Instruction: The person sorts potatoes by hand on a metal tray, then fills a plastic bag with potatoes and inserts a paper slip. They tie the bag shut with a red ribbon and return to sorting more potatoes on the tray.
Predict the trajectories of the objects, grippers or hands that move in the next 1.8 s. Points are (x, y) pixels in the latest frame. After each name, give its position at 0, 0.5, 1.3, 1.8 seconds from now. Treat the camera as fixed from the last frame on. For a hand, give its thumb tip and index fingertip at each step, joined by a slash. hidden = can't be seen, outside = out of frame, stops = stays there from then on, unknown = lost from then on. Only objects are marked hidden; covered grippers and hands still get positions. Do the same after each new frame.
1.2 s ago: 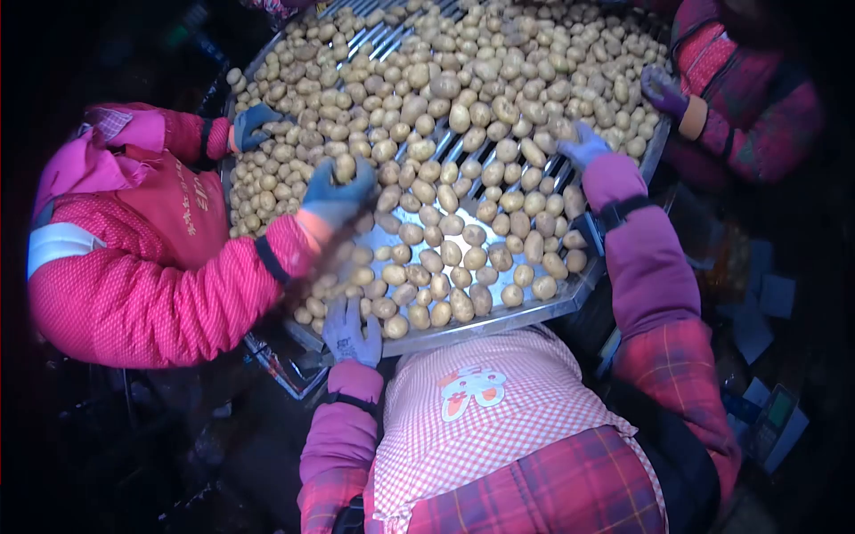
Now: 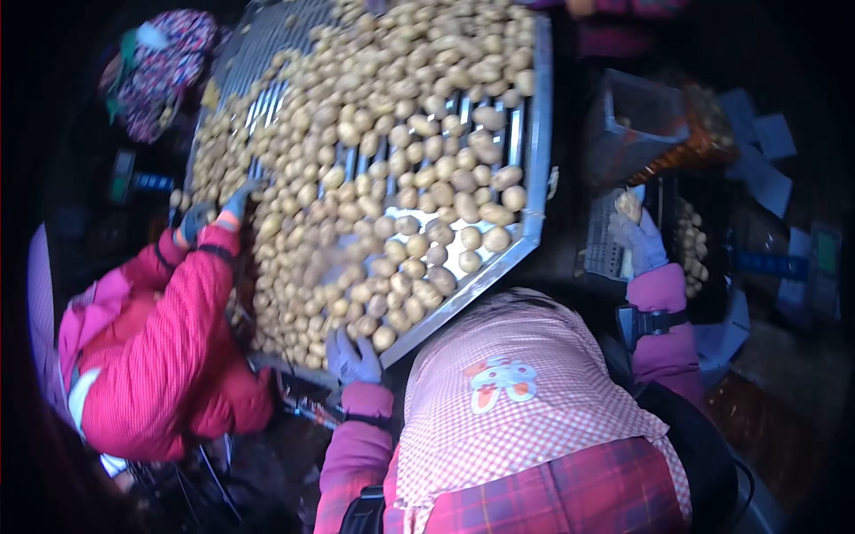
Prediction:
right hand: (621, 220)/(620, 202) (496, 168)/(492, 141) (460, 217)/(452, 190) (464, 243)/(461, 216)

